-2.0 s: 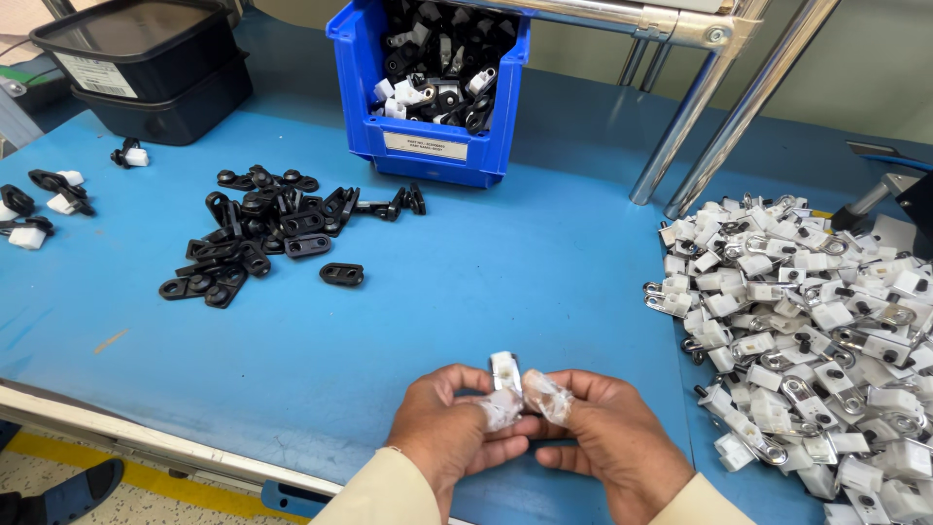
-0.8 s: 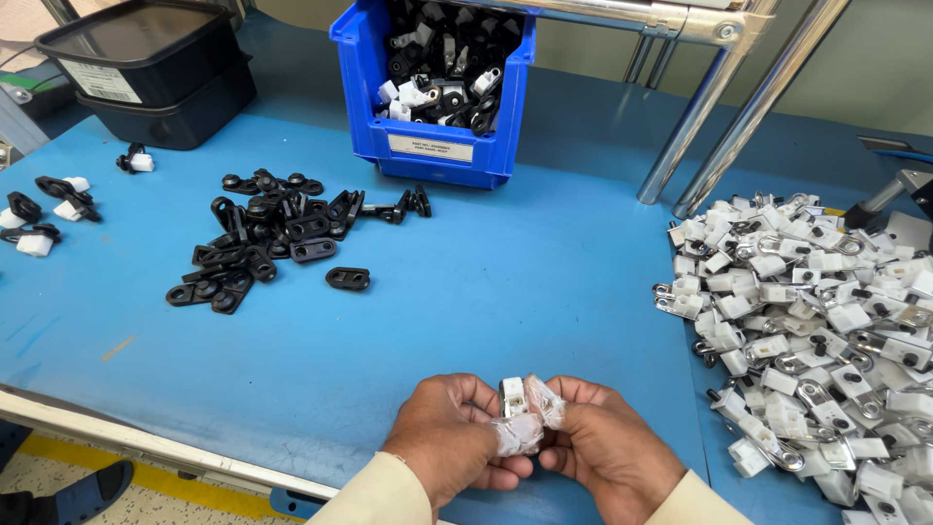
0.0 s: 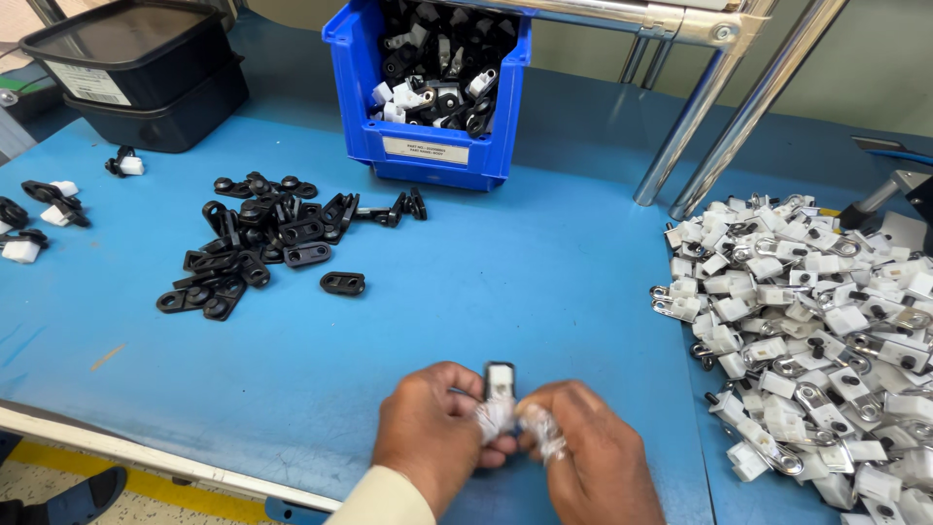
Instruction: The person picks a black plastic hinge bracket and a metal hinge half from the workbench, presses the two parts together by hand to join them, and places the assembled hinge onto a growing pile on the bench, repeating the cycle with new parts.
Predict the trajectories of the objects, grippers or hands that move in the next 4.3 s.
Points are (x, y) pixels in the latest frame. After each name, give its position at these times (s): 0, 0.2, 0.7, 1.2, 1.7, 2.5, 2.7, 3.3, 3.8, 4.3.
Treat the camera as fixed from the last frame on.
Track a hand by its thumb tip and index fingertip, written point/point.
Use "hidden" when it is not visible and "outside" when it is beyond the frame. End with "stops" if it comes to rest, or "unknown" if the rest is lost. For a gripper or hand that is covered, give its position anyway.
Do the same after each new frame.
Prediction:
assembled black, white and metal hinge: (500, 391) (482, 379) (509, 399) (516, 409) (515, 385) (534, 411) (536, 402) (545, 405) (542, 412) (543, 424)
left hand: (488, 412)/(493, 397) (474, 409)/(482, 395) (499, 428)/(502, 411) (493, 444)/(503, 428) (516, 400)/(509, 399) (511, 399)/(523, 401) (514, 393)/(539, 408) (530, 401)/(540, 408) (520, 416)/(521, 412) (525, 434)/(526, 423)
right hand: (555, 428)/(533, 410) (546, 405)/(531, 405) (533, 411)/(521, 414) (550, 420)/(531, 420) (554, 405)/(533, 406) (563, 386)/(548, 407) (580, 371)/(554, 401) (566, 405)/(560, 415) (571, 401)/(552, 424) (563, 424)/(555, 433)

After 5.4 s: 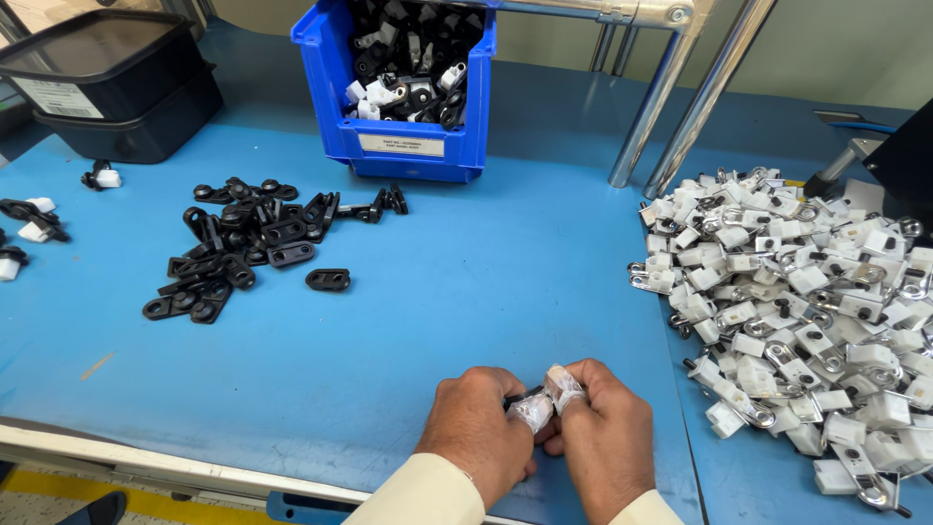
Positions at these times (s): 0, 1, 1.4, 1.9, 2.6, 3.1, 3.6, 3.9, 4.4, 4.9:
assembled black, white and metal hinge: (531, 398) (551, 396) (528, 389) (546, 392) (539, 402) (551, 393) (547, 398) (551, 392) (545, 396) (554, 382)
left hand: (515, 423)/(521, 400) (522, 403)/(535, 395) (512, 407)/(523, 383) (528, 400)/(535, 400) (530, 406)/(529, 400) (532, 387)/(532, 399) (529, 397)/(529, 404) (524, 393)/(530, 401) (532, 378)/(529, 408) (535, 379)/(521, 360)
right hand: (560, 382)/(546, 392) (565, 353)/(555, 385) (563, 392)/(552, 394) (551, 366)/(558, 387) (572, 398)/(550, 392) (580, 361)/(555, 375) (570, 382)/(555, 378) (575, 362)/(553, 377) (570, 388)/(559, 382) (574, 382)/(567, 375)

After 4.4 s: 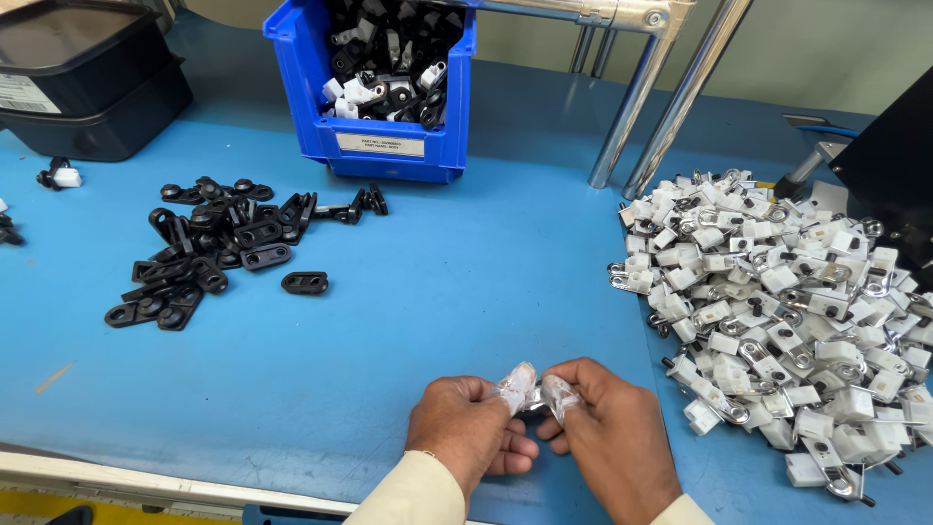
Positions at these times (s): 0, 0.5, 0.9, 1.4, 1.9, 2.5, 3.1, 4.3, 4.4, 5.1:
assembled black, white and metal hinge: (532, 398) (540, 383) (531, 370) (503, 379) (467, 378) (323, 515) hidden hidden hidden hidden
black plastic hinge bracket: (305, 283) (305, 283) (305, 283) (305, 283) (305, 283) (305, 283) (305, 283) (466, 378) (467, 380) (473, 387)
metal hinge half with white block: hidden hidden hidden hidden hidden hidden hidden hidden (698, 395) (568, 368)
left hand: (519, 380)/(516, 410) (522, 382)/(508, 362) (524, 384)/(507, 348) (474, 361)/(490, 367) (444, 374)/(447, 364) outside/(295, 517) (316, 333)/(315, 316) (465, 361)/(468, 359) (465, 363)/(467, 361) (448, 374)/(455, 355)
right hand: (557, 389)/(545, 384) (561, 383)/(553, 376) (565, 371)/(552, 367) (552, 358)/(530, 373) (502, 386)/(491, 366) (489, 387)/(479, 380) (484, 404)/(470, 389) (697, 419)/(697, 372) (693, 412)/(690, 369) (585, 381)/(572, 341)

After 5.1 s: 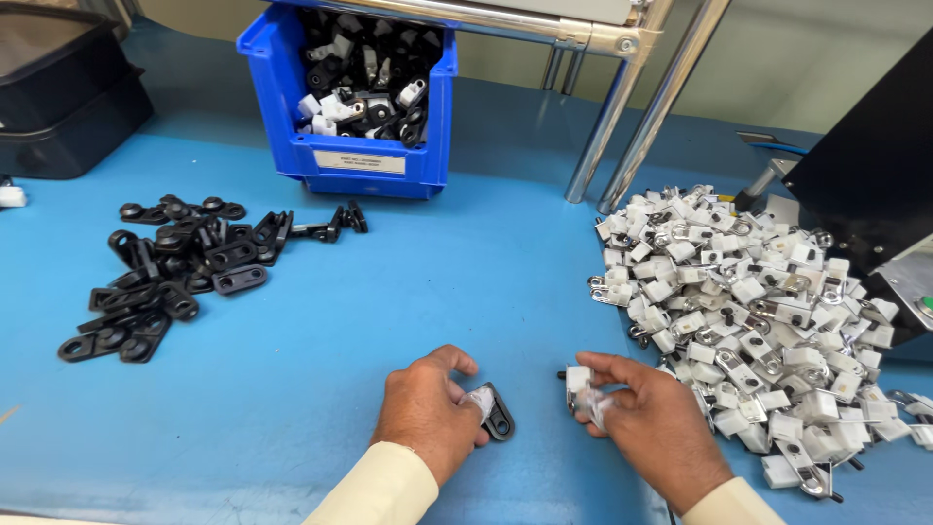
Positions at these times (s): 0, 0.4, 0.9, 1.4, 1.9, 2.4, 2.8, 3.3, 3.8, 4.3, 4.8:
black plastic hinge bracket: (496, 414) (498, 422) (512, 414) (550, 423) (548, 410) (563, 412) (576, 410) (598, 400) (598, 409) (578, 390) (570, 390)
metal hinge half with white block: (580, 388) (559, 397) (547, 391) (564, 410) (558, 409) (564, 396) (574, 397) (592, 391) (589, 391) (582, 396) (574, 395)
left hand: (469, 402)/(473, 381) (474, 414)/(475, 401) (493, 400)/(484, 411) (531, 412)/(522, 417) (529, 399)/(523, 407) (536, 405)/(539, 387) (552, 413)/(560, 385) (580, 412)/(564, 409) (570, 412)/(563, 400) (573, 409)/(566, 413) (559, 417)/(553, 404)
right hand: (598, 401)/(582, 361) (565, 413)/(568, 360) (557, 400)/(551, 360) (564, 417)/(568, 383) (562, 415)/(558, 378) (568, 400)/(564, 367) (595, 390)/(573, 378) (590, 389)/(579, 375) (597, 385)/(582, 380) (589, 377)/(582, 393) (577, 377)/(576, 391)

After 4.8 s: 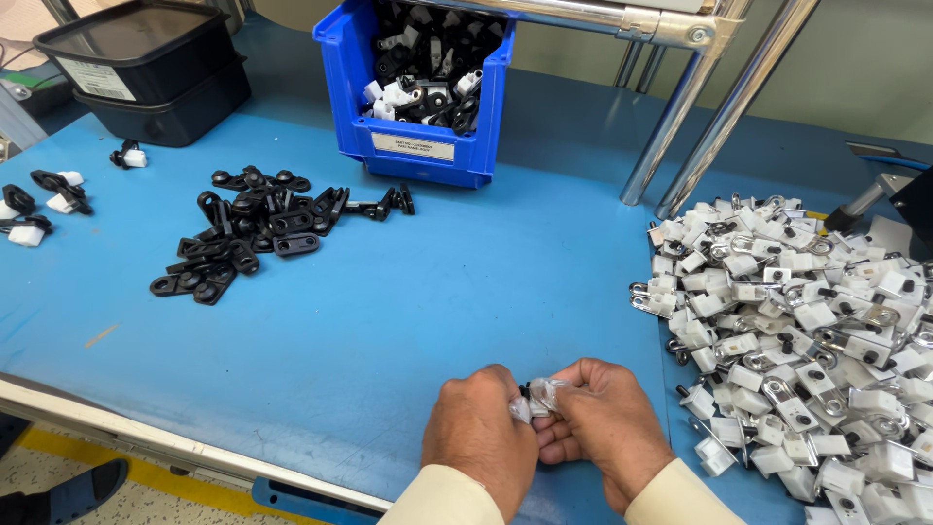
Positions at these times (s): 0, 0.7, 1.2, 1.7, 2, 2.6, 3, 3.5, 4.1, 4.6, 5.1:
black plastic hinge bracket: (526, 392) (510, 386) (531, 399) (510, 393) (495, 374) (515, 371) (516, 371) (512, 376) (522, 412) (512, 378) (515, 366)
metal hinge half with white block: (538, 400) (499, 381) (522, 396) (510, 400) (486, 374) (516, 377) (517, 372) (512, 375) (521, 397) (517, 390) (517, 374)
left hand: (512, 418)/(510, 404) (495, 407)/(496, 396) (520, 426)/(514, 415) (506, 415)/(498, 416) (489, 396)/(488, 394) (500, 408)/(506, 395) (509, 404)/(511, 393) (498, 407)/(508, 394) (503, 387)/(501, 373) (507, 379)/(509, 367) (493, 373)/(502, 362)
right hand: (549, 382)/(545, 396) (557, 375)/(548, 393) (545, 405)/(542, 417) (539, 409)/(529, 402) (541, 415)/(527, 395) (553, 417)/(527, 401) (545, 411)/(530, 399) (548, 404)/(529, 403) (552, 400)/(534, 406) (548, 391)/(538, 395) (553, 377)/(538, 390)

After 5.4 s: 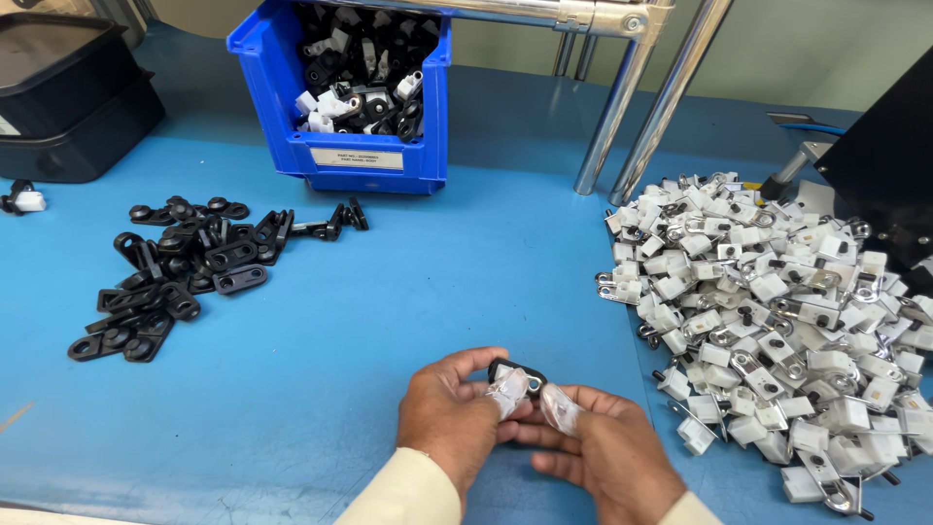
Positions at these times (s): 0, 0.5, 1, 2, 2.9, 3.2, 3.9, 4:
black plastic hinge bracket: hidden hidden hidden hidden (112, 317) (107, 317) (395, 368) (428, 375)
left hand: (513, 377)/(503, 355) (528, 407)/(529, 360) (531, 384)/(534, 361) (272, 507)/(269, 499) (88, 329)/(91, 293) (92, 327)/(85, 287) (362, 384)/(377, 332) (417, 400)/(433, 352)
right hand: (556, 393)/(538, 399) (555, 380)/(545, 377) (556, 372)/(543, 374) (521, 391)/(512, 381) (515, 398)/(506, 389) (516, 400)/(507, 390) (462, 396)/(448, 373) (465, 398)/(456, 381)

